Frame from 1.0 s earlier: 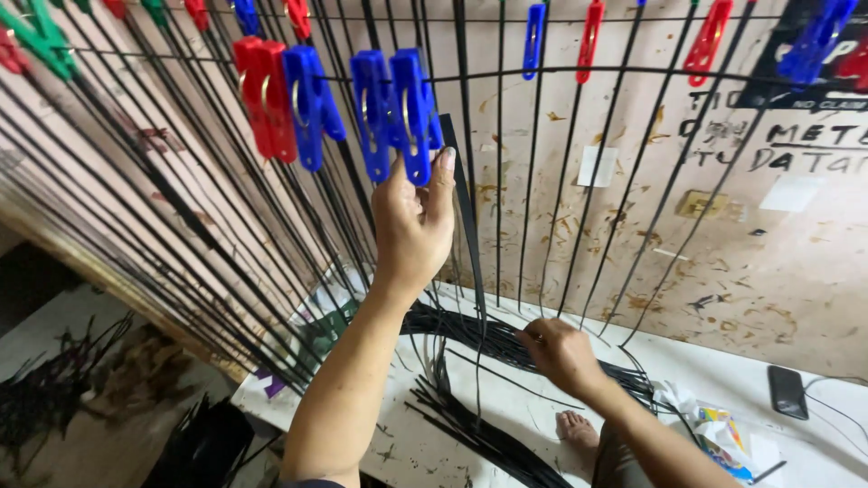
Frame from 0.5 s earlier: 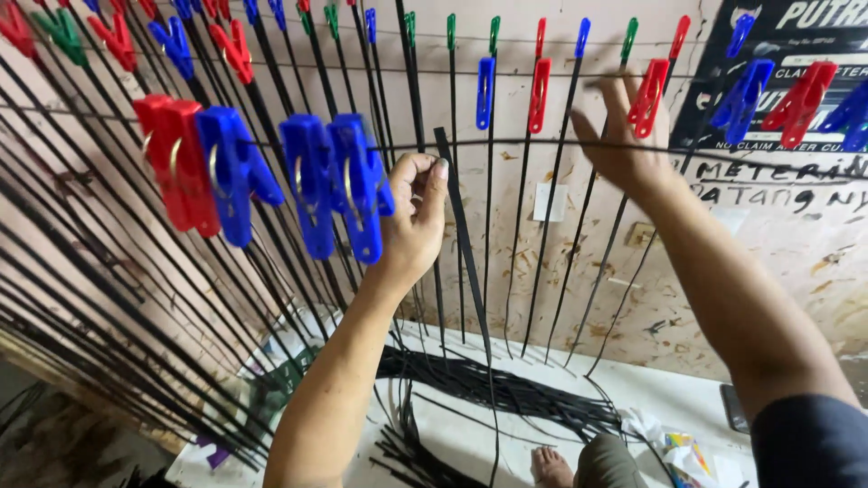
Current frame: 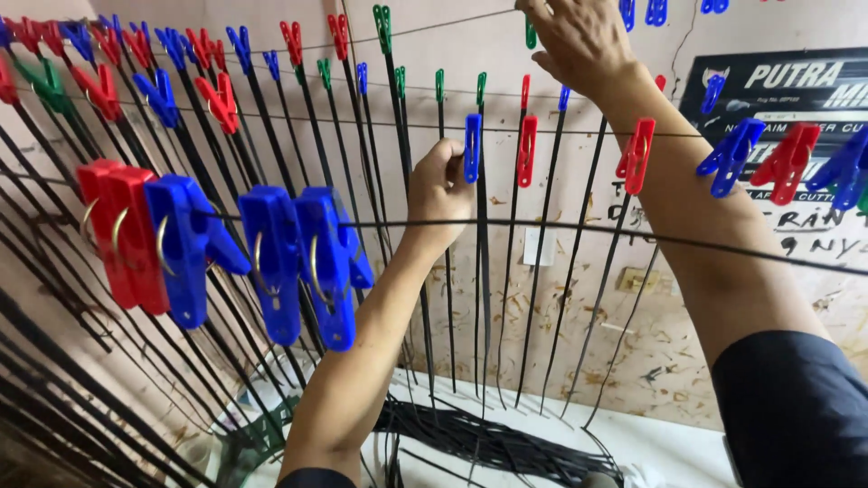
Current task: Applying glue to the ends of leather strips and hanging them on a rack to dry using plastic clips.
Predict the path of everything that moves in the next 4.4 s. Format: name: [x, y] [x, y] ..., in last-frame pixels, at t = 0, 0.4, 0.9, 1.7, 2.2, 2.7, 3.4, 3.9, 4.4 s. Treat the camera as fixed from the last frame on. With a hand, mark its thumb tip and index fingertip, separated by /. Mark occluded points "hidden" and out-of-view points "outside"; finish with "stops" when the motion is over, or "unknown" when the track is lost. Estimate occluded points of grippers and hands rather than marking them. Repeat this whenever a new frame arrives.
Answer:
long black leather strip: [486, 298] [469, 244] [487, 213] [490, 201] [491, 194] [493, 194] [455, 199] [447, 201] [440, 226]
green plastic clip: [530, 28] [497, 10] [490, 13] [495, 22] [493, 24] [495, 21] [454, 27] [444, 27] [442, 25]
left hand: [471, 166]/[478, 170] [475, 128]/[484, 120] [483, 89]/[482, 106] [492, 74]/[492, 86] [489, 72]/[491, 84] [485, 86]/[489, 83] [460, 166]/[459, 153] [455, 178]/[451, 162] [455, 202]/[457, 182]
right hand: [537, 47]/[525, 1] [498, 3]/outside outside/[502, 2] outside/[491, 4] outside/[494, 6] outside/[506, 5] outside/[465, 16] outside/[457, 17] [442, 22]/outside

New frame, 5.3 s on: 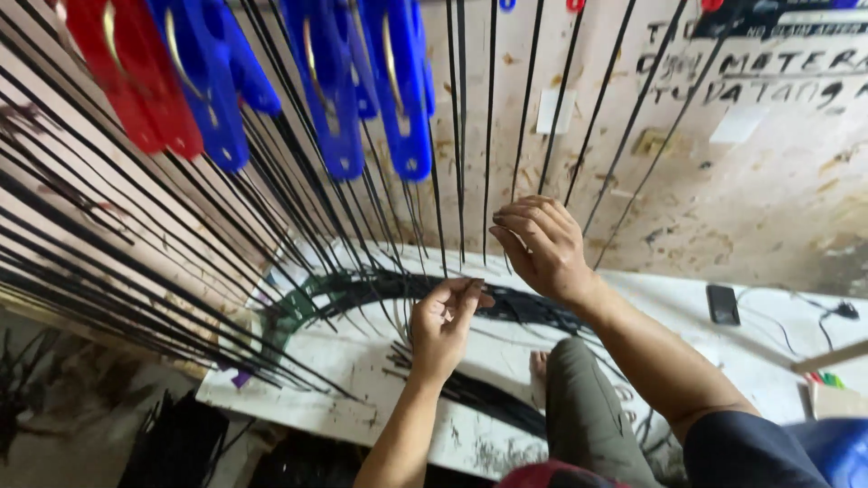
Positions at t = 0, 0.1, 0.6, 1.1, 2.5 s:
left hand: [477, 290]/[484, 287] [482, 305]/[488, 304] [479, 360]/[490, 366] [476, 407]/[492, 411] [533, 472]/[534, 478]
right hand: [492, 226]/[493, 223] [494, 248]/[501, 255] [495, 322]/[514, 340] [490, 373]/[490, 368] [530, 448]/[531, 445]

